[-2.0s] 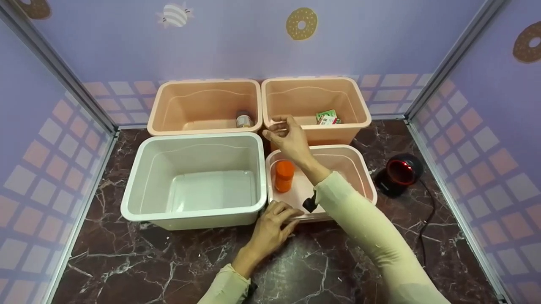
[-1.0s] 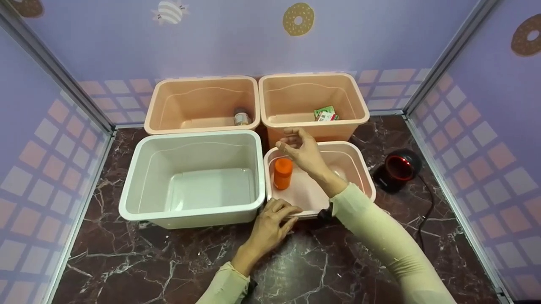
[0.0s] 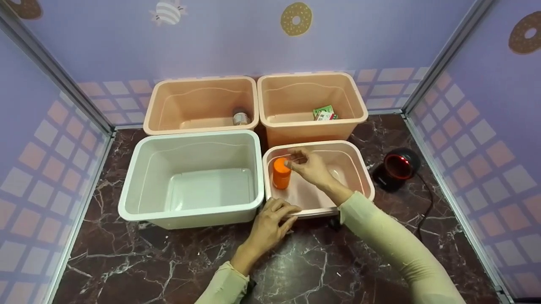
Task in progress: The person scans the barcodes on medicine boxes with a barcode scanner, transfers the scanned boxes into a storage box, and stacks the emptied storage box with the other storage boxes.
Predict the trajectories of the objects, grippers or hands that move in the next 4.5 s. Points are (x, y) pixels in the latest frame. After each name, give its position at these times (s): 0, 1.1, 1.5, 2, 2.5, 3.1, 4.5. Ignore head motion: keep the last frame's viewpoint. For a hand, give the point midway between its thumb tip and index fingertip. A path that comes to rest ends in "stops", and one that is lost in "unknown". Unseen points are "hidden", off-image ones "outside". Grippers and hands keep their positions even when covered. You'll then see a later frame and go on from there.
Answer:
orange medicine bottle: (281, 173) (281, 174) (283, 175) (283, 177) (288, 179) (296, 169) (333, 161)
right hand: (283, 155) (282, 165) (283, 166) (283, 167) (286, 168) (296, 159) (336, 151)

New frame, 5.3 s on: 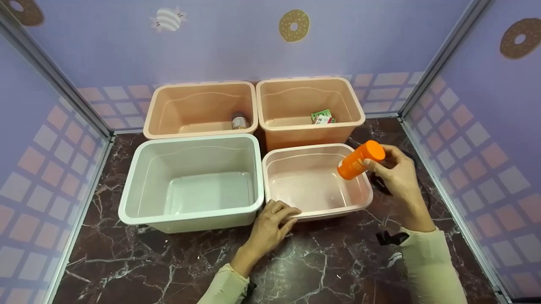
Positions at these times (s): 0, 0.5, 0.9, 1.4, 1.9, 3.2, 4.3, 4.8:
orange medicine bottle: (360, 160) (377, 164) (387, 165) (395, 169) (396, 175) (396, 179) (401, 182) (406, 182)
right hand: (365, 151) (382, 156) (392, 157) (402, 161) (403, 166) (403, 170) (407, 175) (411, 175)

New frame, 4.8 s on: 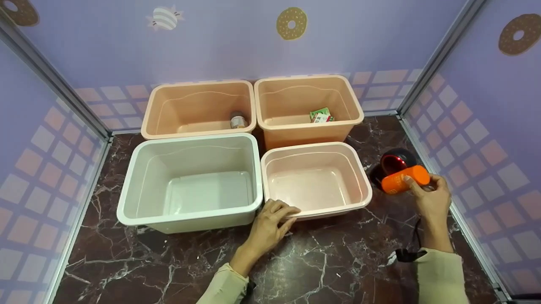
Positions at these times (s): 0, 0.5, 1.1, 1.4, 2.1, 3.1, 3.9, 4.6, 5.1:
orange medicine bottle: (405, 180) (402, 181) (397, 178) (396, 178) (395, 169) (376, 157) (346, 150) (325, 143) (311, 136)
right hand: (411, 173) (409, 175) (403, 173) (403, 172) (401, 164) (383, 150) (351, 143) (331, 134) (315, 128)

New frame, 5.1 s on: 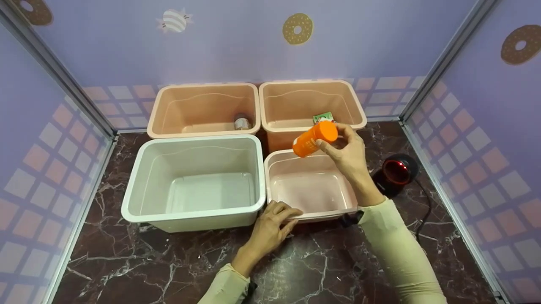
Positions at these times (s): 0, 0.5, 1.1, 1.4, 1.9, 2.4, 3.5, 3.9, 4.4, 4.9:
orange medicine bottle: (314, 139) (301, 132) (289, 122) (281, 117) (269, 113) (259, 111) (246, 116) (246, 125) stops
right hand: (319, 131) (305, 124) (293, 115) (285, 110) (272, 106) (262, 103) (246, 110) (247, 110) (261, 113) (271, 120)

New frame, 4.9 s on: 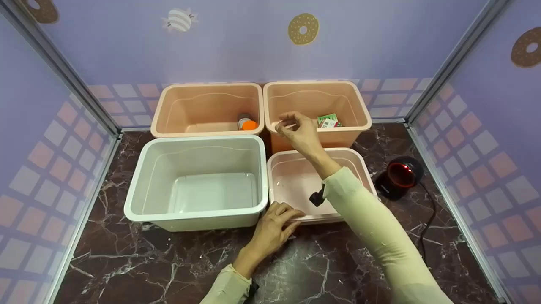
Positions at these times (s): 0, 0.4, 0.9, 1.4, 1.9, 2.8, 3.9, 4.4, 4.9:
shallow light pink storage box: (322, 184) (322, 184) (322, 184) (322, 184) (322, 184) (322, 184) (322, 185) (328, 186) (337, 183)
left hand: (300, 215) (300, 215) (300, 215) (300, 215) (300, 215) (300, 215) (299, 216) (303, 218) (311, 218)
right hand: (275, 120) (285, 126) (302, 132) (317, 138) (335, 145) (362, 155) (361, 163) (368, 165) (381, 160)

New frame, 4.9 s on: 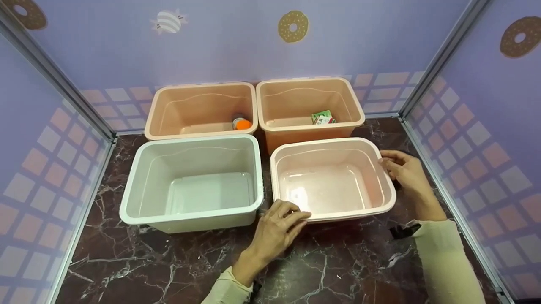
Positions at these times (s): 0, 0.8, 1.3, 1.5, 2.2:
shallow light pink storage box: (331, 179) (334, 164) (321, 153) (314, 152) (271, 147)
left hand: (306, 215) (300, 201) (283, 190) (276, 188) (231, 184)
right hand: (375, 154) (385, 134) (377, 123) (371, 122) (334, 118)

